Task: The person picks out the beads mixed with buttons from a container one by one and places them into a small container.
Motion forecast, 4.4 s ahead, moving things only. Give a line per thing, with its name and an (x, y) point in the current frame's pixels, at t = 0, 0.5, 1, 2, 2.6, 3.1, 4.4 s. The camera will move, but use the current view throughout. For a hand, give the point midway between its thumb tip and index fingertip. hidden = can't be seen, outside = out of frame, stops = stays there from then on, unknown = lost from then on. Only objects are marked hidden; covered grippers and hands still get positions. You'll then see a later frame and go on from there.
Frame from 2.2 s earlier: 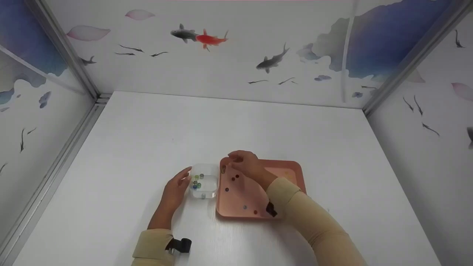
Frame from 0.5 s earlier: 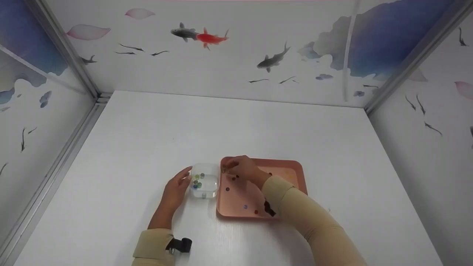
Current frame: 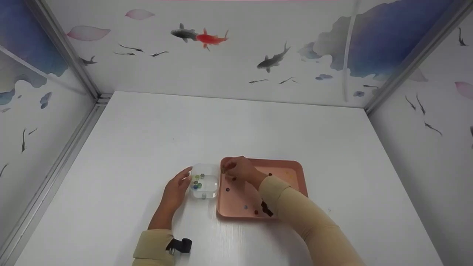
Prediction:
translucent yellowish glass bead: (224, 171) (224, 171) (224, 171) (225, 169) (228, 166) (233, 163) (232, 161)
right hand: (229, 172) (227, 172) (228, 172) (228, 171) (232, 168) (236, 164) (235, 160)

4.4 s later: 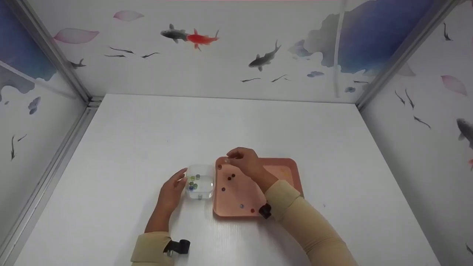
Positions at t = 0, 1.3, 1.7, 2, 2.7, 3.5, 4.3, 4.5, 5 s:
translucent yellowish glass bead: (227, 160) (212, 162) (208, 164) (204, 166) (201, 171) (199, 174) (200, 178) (207, 185) (207, 185)
right hand: (230, 159) (218, 162) (213, 164) (209, 166) (206, 170) (205, 174) (206, 178) (206, 178) (204, 174)

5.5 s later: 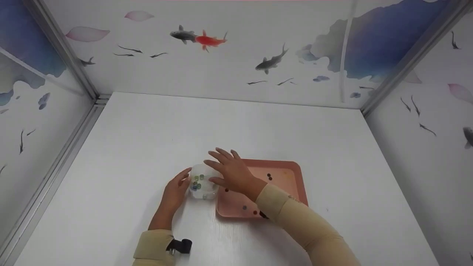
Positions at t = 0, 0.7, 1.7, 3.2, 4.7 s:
right hand: (211, 171) (217, 164) (229, 157) (237, 154) (232, 160)

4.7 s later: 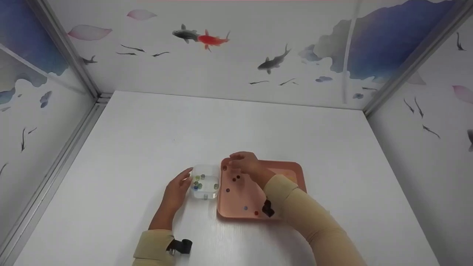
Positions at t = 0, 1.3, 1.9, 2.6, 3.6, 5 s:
translucent greenish glass bead: (225, 168) (225, 168) (225, 168) (224, 168) (227, 167) (232, 157)
right hand: (233, 161) (227, 169) (227, 169) (228, 169) (231, 169) (236, 157)

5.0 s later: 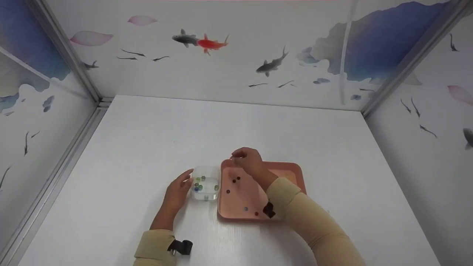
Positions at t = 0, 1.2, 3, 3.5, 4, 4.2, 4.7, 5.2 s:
translucent greenish glass bead: (231, 158) (225, 160) (211, 175) (210, 177) (209, 178) (209, 178) (209, 179) hidden
right hand: (236, 158) (229, 161) (215, 175) (214, 177) stops

